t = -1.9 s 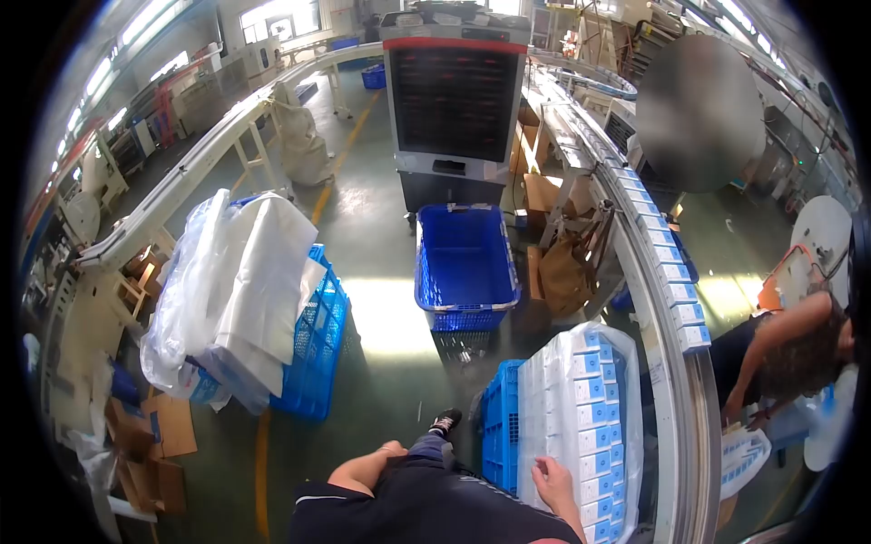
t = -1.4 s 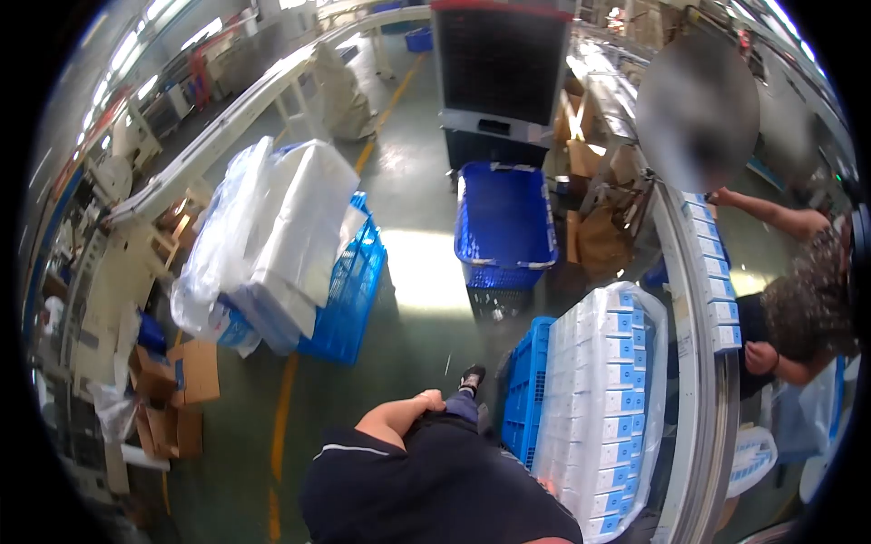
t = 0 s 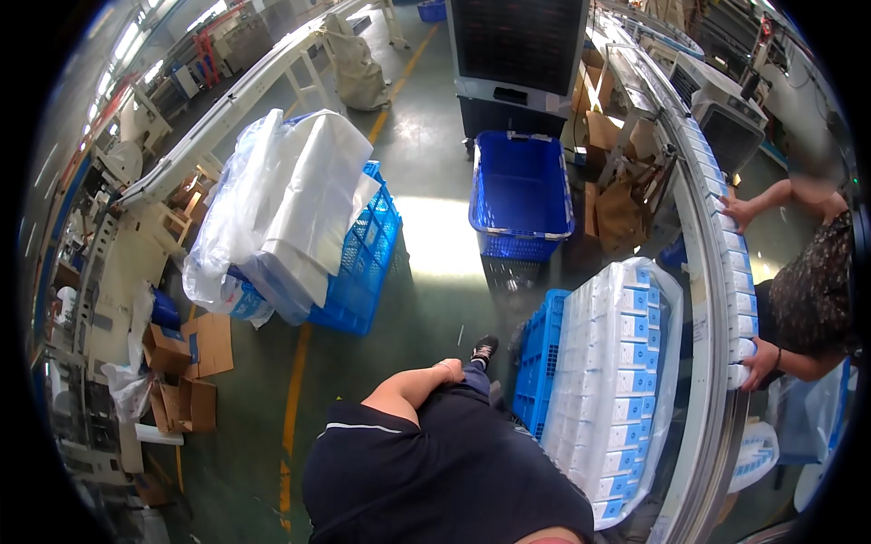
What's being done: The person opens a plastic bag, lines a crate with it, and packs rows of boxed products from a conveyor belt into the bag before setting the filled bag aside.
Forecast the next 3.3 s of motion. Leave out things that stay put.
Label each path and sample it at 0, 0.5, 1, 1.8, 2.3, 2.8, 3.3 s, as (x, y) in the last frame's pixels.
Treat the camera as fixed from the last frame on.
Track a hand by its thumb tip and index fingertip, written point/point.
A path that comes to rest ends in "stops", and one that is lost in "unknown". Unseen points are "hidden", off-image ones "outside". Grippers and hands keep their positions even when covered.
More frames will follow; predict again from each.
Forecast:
right hand: (543, 456)/(536, 462) (534, 470)/(526, 474) (521, 477)/(517, 477) (529, 476)/(523, 477) (529, 475)/(525, 476) (530, 475)/(525, 475) (540, 467)/(533, 471)

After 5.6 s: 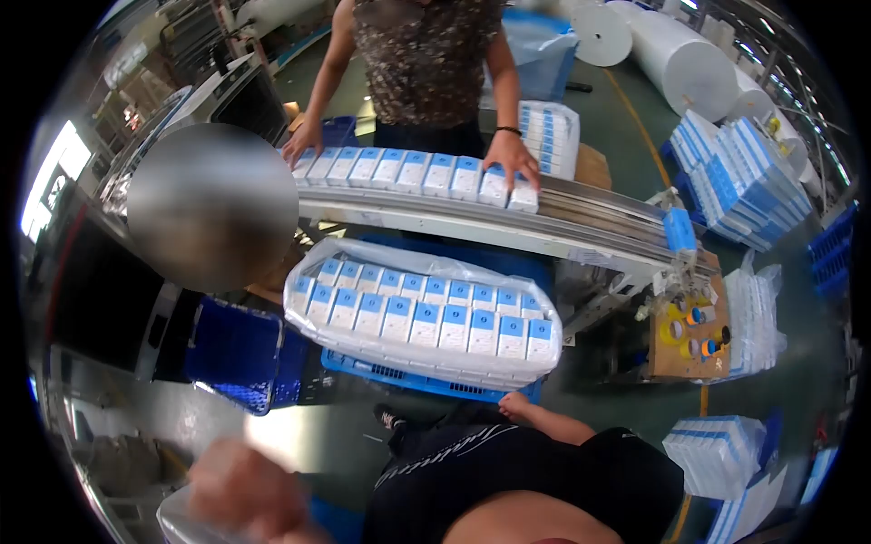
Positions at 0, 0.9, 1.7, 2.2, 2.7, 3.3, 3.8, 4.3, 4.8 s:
left hand: (303, 506)/(265, 501) (398, 384)/(383, 348) (394, 399)/(390, 383) (201, 488)/(215, 482) (350, 352)/(354, 326) (406, 340)/(402, 322) (336, 300)/(335, 288) (287, 298)/(283, 287) (284, 260)/(284, 247)
right hand: (497, 405)/(498, 409) (469, 376)/(474, 379) (484, 413)/(488, 416) (440, 434)/(442, 425) (446, 445)/(452, 440) (494, 438)/(494, 441) (443, 401)/(446, 402) (411, 337)/(414, 332) (363, 304)/(368, 302)

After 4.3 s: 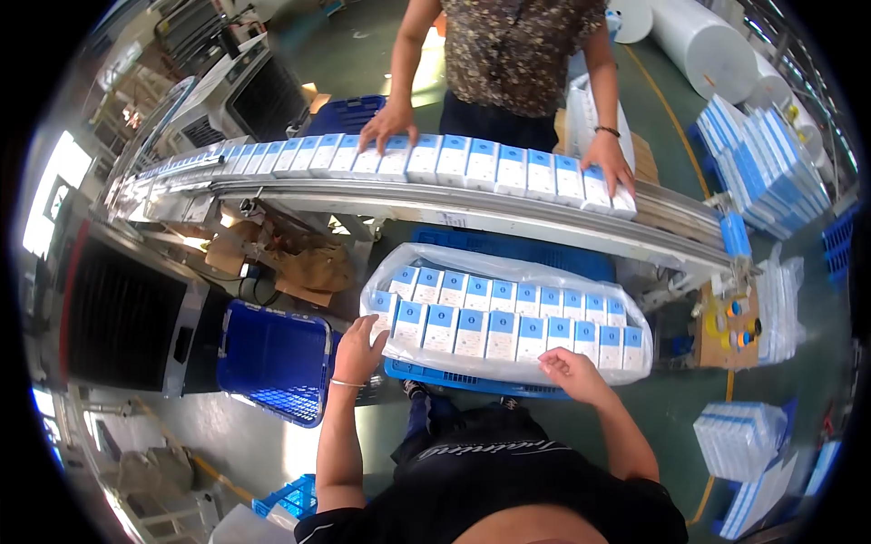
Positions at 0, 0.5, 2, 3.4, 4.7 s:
row of blue-and-white boxes: hidden (262, 150) (345, 139) (472, 152) (493, 293)
left hand: (386, 333)/(376, 319) (371, 284)/(367, 267) (286, 148)/(260, 155) (392, 158)/(372, 137) (378, 234)/(370, 253)
right hand: (545, 369)/(544, 362) (485, 335)/(486, 330) (446, 157)/(474, 138) (552, 170)/(573, 158) (617, 266)/(623, 276)

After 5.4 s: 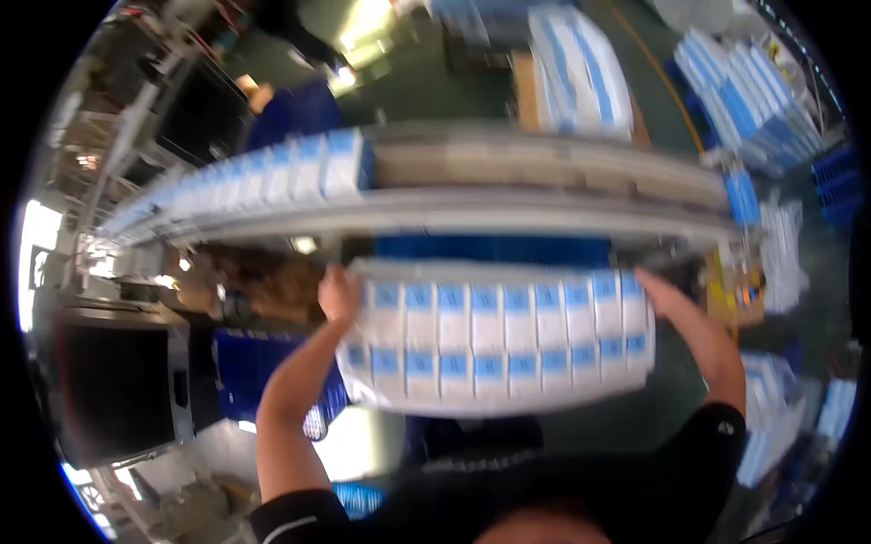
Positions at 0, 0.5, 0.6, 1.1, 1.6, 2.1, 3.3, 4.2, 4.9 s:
large clear plastic bag: (493, 340) (497, 337) (493, 339) (488, 334) (487, 344) (487, 344) (487, 344) (487, 344) (487, 359)
row of blue-and-white boxes: (245, 177) (245, 177) (245, 177) (245, 177) (245, 177) (302, 163) (461, 156) (497, 400) (488, 382)
left hand: (359, 277)/(348, 276) (330, 345)/(324, 338) (341, 374)/(336, 368) (329, 397)/(328, 393) (212, 226)/(199, 225) (232, 179)/(208, 184) (360, 173)/(335, 149) (373, 409)/(342, 372) (325, 363)/(312, 323)
right hand: (636, 268)/(633, 276) (658, 336)/(660, 337) (656, 349)/(656, 349) (665, 365)/(671, 358) (495, 201)/(511, 174) (488, 156)/(512, 132) (578, 165)/(600, 148) (621, 391)/(644, 365) (652, 365)/(664, 332)

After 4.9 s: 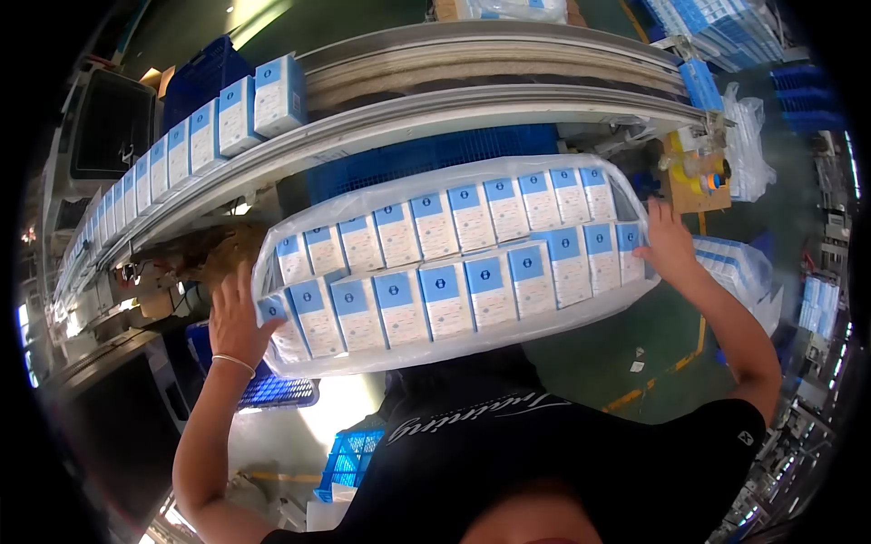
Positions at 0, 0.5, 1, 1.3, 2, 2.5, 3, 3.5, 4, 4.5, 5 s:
row of blue-and-white boxes: (170, 156) (170, 156) (188, 140) (210, 128) (364, 63) (396, 63) (426, 100) (458, 242) (445, 236) stops
left hand: (281, 319)/(255, 279) (324, 312)/(316, 284) (136, 184)/(122, 192) (138, 184)/(120, 202) (247, 120)/(212, 105) (277, 105)/(249, 84) (241, 158)/(195, 132) (254, 206)/(268, 225) (276, 225)/(281, 250) (229, 262)/(223, 265) (267, 387)/(253, 377)
right hand: (634, 249)/(640, 211) (594, 257)/(593, 238) (352, 60)/(383, 26) (347, 65)/(393, 25) (513, 55)/(538, 36) (530, 55)/(550, 38) (602, 98)/(627, 69) (635, 151)/(625, 173) (616, 167)/(612, 197) (645, 184)/(646, 174) (668, 289)/(664, 277)

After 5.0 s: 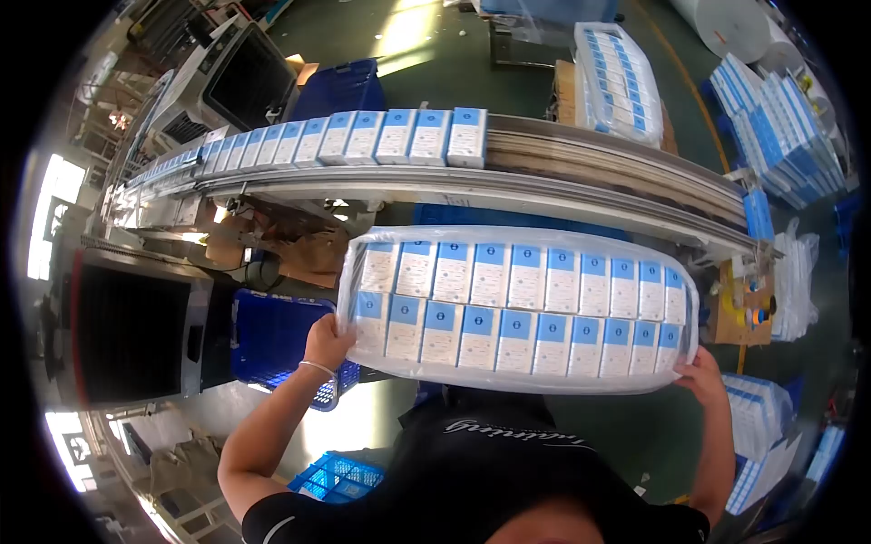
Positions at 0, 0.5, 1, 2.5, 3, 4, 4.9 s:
row of blue-and-white boxes: (324, 140) (324, 140) (361, 136) (532, 139) (545, 360) (477, 345) (477, 345)
row of blue-and-white boxes: hidden hidden hidden hidden (294, 143) (294, 143) (427, 137)
left hand: (354, 331)/(343, 321) (369, 155)/(360, 124) (279, 141)/(258, 148) (427, 143)/(404, 119) (404, 344)/(383, 303) (321, 161)/(322, 157) (326, 138)/(300, 137)
right hand: (684, 361)/(683, 352) (551, 166)/(572, 145) (518, 147)/(547, 130) (629, 170)/(648, 158) (659, 373)/(681, 343) (569, 208)/(572, 182) (566, 158)/(588, 140)

